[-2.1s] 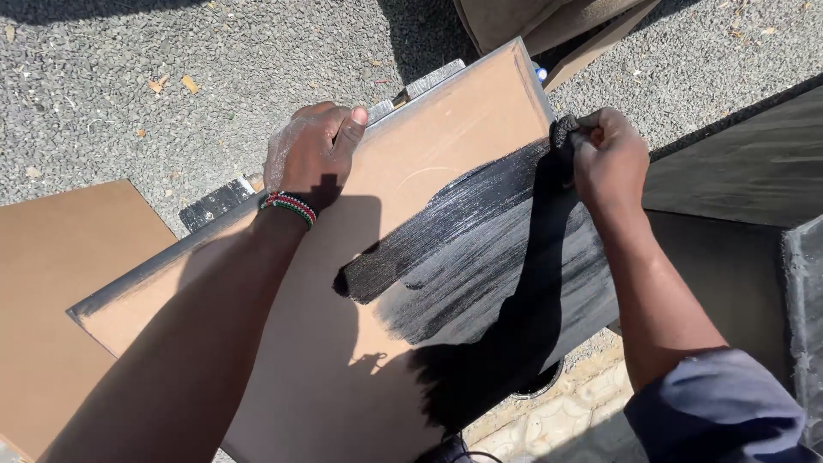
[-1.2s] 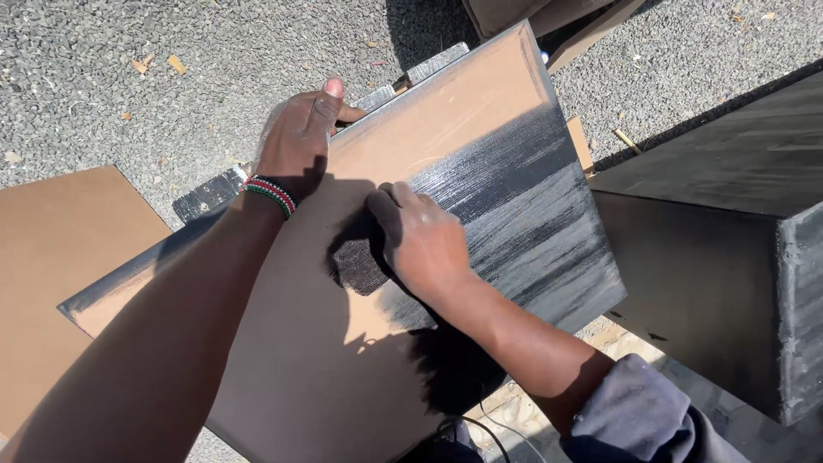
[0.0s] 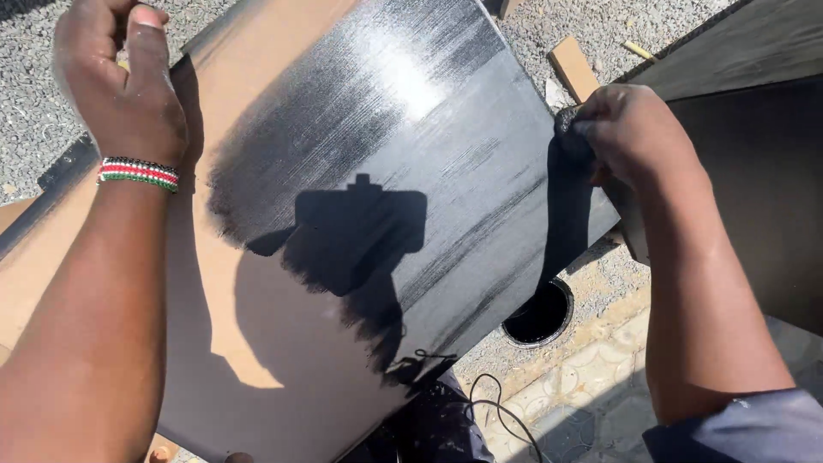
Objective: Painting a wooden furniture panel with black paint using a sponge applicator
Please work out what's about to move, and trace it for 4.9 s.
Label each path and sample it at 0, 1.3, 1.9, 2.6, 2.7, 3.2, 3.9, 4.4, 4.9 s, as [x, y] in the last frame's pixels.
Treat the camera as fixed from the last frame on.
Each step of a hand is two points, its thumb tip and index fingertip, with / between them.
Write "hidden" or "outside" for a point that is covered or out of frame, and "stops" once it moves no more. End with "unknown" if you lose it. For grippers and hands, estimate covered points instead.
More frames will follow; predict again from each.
paint-soaked orange sponge applicator: [574, 126] [508, 300] [522, 323] [553, 327] [581, 329] [496, 142] [319, 35] [293, 3] outside
left hand: [157, 22]/[170, 27] [505, 318]/[497, 302] [503, 319]/[494, 298] [524, 331]/[517, 314] [545, 345]/[544, 325] [133, 20]/[178, 23] [85, 1]/[191, 30] [70, 11]/[161, 21] [83, 20]/outside
right hand: [582, 134]/[580, 136] [519, 299]/[518, 293] [525, 317]/[525, 318] [553, 319]/[544, 315] [581, 324]/[568, 315] [507, 132]/[500, 112] [327, 61]/[324, 50] [304, 36]/[295, 22] outside

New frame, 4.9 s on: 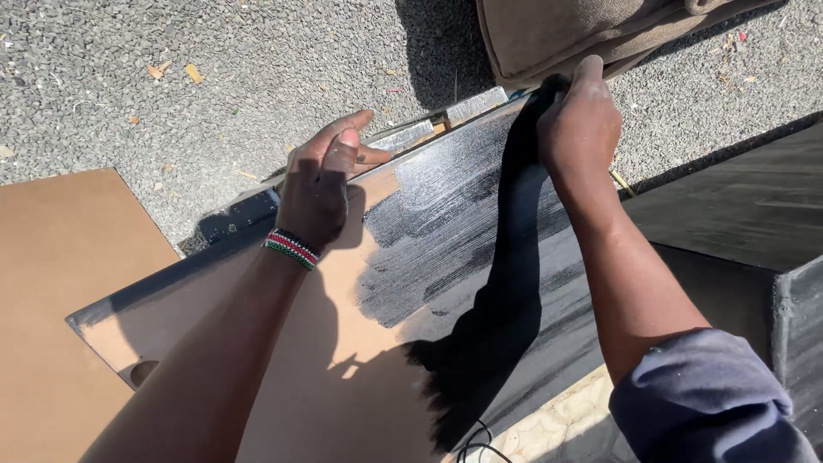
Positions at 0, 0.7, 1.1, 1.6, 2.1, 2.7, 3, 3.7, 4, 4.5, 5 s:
paint-soaked orange sponge applicator: [557, 90] [579, 132] [546, 100] [205, 240] [540, 98] [622, 317] [586, 433] [530, 403] [503, 367] [499, 372] [507, 396]
left hand: [355, 142]/[375, 119] [379, 171]/[376, 128] [361, 165]/[365, 118] [77, 378]/[108, 297] [327, 306]/[326, 268] [387, 351]/[384, 337] outside/[490, 459] [520, 434]/[521, 415] [502, 413]/[500, 402] [486, 407]/[482, 397] [493, 409]/[482, 391]
right hand: [549, 106]/[560, 100] [597, 136]/[601, 132] [548, 97]/[561, 94] [230, 272]/[207, 258] [551, 99]/[551, 92] [629, 310]/[633, 310] [595, 432]/[598, 426] [530, 406]/[533, 394] [508, 373]/[510, 362] [508, 371]/[508, 364] [509, 387]/[510, 390]

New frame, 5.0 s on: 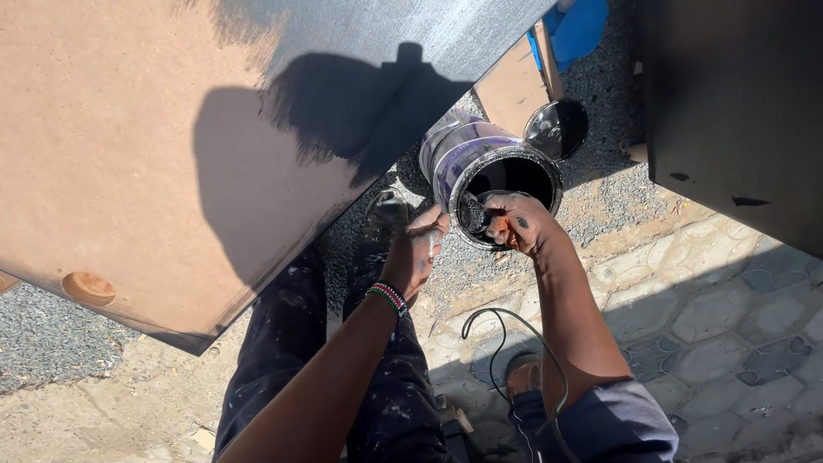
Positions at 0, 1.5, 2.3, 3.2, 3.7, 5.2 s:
paint-soaked orange sponge applicator: [482, 219] [252, 274] [269, 247] [135, 308] [209, 149] [483, 201]
left hand: [445, 227]/[439, 209] [102, 275]/[137, 285] [177, 269]/[159, 221] [107, 220]/[131, 216] [102, 260]/[121, 224] [437, 236]/[434, 221]
right hand: [486, 206]/[488, 211] [258, 287]/[249, 277] [283, 255]/[272, 246] [166, 296]/[162, 295] [230, 177]/[225, 176] [496, 193]/[497, 186]

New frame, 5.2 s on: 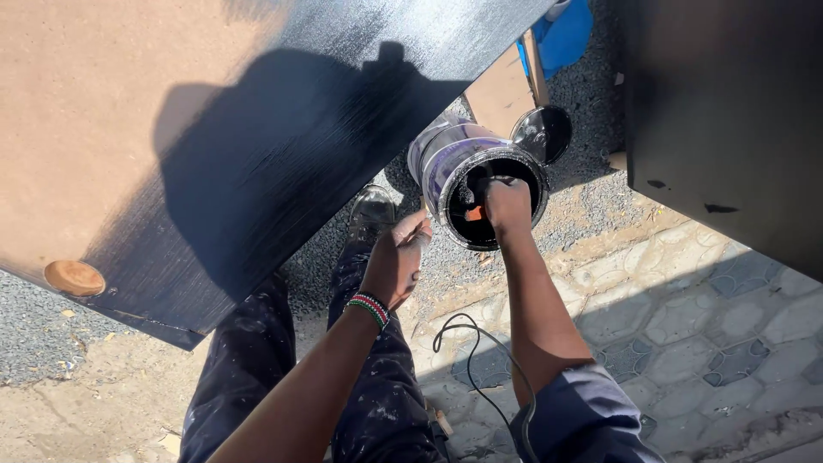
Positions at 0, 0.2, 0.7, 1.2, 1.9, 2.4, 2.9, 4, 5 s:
paint-soaked orange sponge applicator: [476, 198] [483, 211] [486, 211] [487, 187] [493, 204] [487, 210] [520, 220] outside outside
left hand: [435, 230]/[430, 215] [432, 230]/[426, 209] [440, 236]/[434, 204] [440, 232]/[435, 200] [436, 224]/[432, 195] [435, 228]/[432, 195] [431, 274]/[442, 233] outside outside
right hand: [489, 191]/[490, 183] [486, 226]/[487, 208] [487, 207]/[488, 201] [477, 193]/[484, 184] [493, 195]/[493, 194] [491, 204]/[493, 205] [522, 216]/[500, 202] outside [0, 211]/[16, 200]

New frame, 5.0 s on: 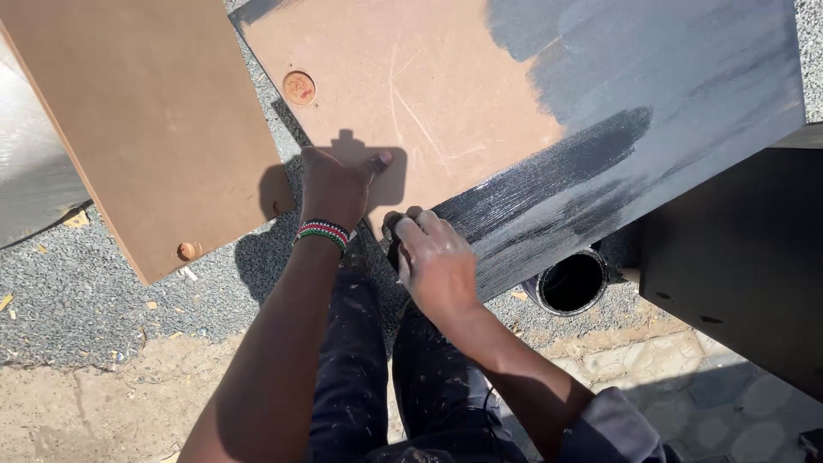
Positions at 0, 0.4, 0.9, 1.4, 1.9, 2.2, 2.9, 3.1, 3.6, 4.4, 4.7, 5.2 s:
paint-soaked orange sponge applicator: [396, 231] [376, 243] [570, 102] [430, 320] [556, 282] [540, 279] [551, 292] [557, 291] [632, 275] [398, 189] [473, 136] [546, 87]
left hand: [376, 159]/[324, 158] [376, 158]/[322, 163] [380, 161]/[321, 161] [384, 214]/[365, 266] [549, 312]/[547, 309] [546, 299]/[535, 298] [534, 298]/[527, 278] [543, 301]/[532, 280] [537, 224]/[534, 217] [343, 87]/[296, 90] [343, 80]/[283, 83] [348, 83]/[287, 94]
right hand: [414, 235]/[411, 230] [404, 243]/[408, 240] [573, 116]/[573, 113] [435, 314]/[434, 310] [554, 290]/[557, 283] [543, 283]/[545, 276] [556, 285]/[561, 289] [560, 285]/[563, 292] [638, 262]/[627, 246] [417, 190]/[412, 187] [475, 154]/[473, 144] [534, 107]/[536, 102]

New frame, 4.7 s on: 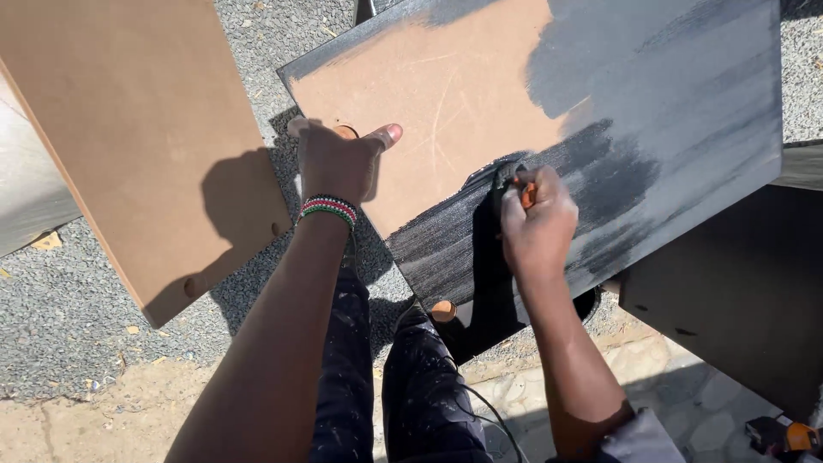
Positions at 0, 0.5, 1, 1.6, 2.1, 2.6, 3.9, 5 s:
paint-soaked orange sponge applicator: [514, 183] [588, 141] [604, 111] [586, 88] [595, 45] [444, 255] [544, 307] [663, 324]
left hand: [398, 130]/[327, 123] [401, 132]/[331, 135] [402, 144]/[348, 158] [340, 147]/[370, 133] [350, 142]/[376, 129] [364, 131]/[292, 107] [548, 307]/[539, 292] [649, 318]/[639, 315]
right hand: [515, 200]/[514, 190] [576, 159]/[577, 154] [594, 121]/[602, 113] [579, 112]/[581, 112] [588, 59]/[599, 53] [450, 259]/[448, 249] [555, 303]/[547, 298] [670, 318]/[647, 299]

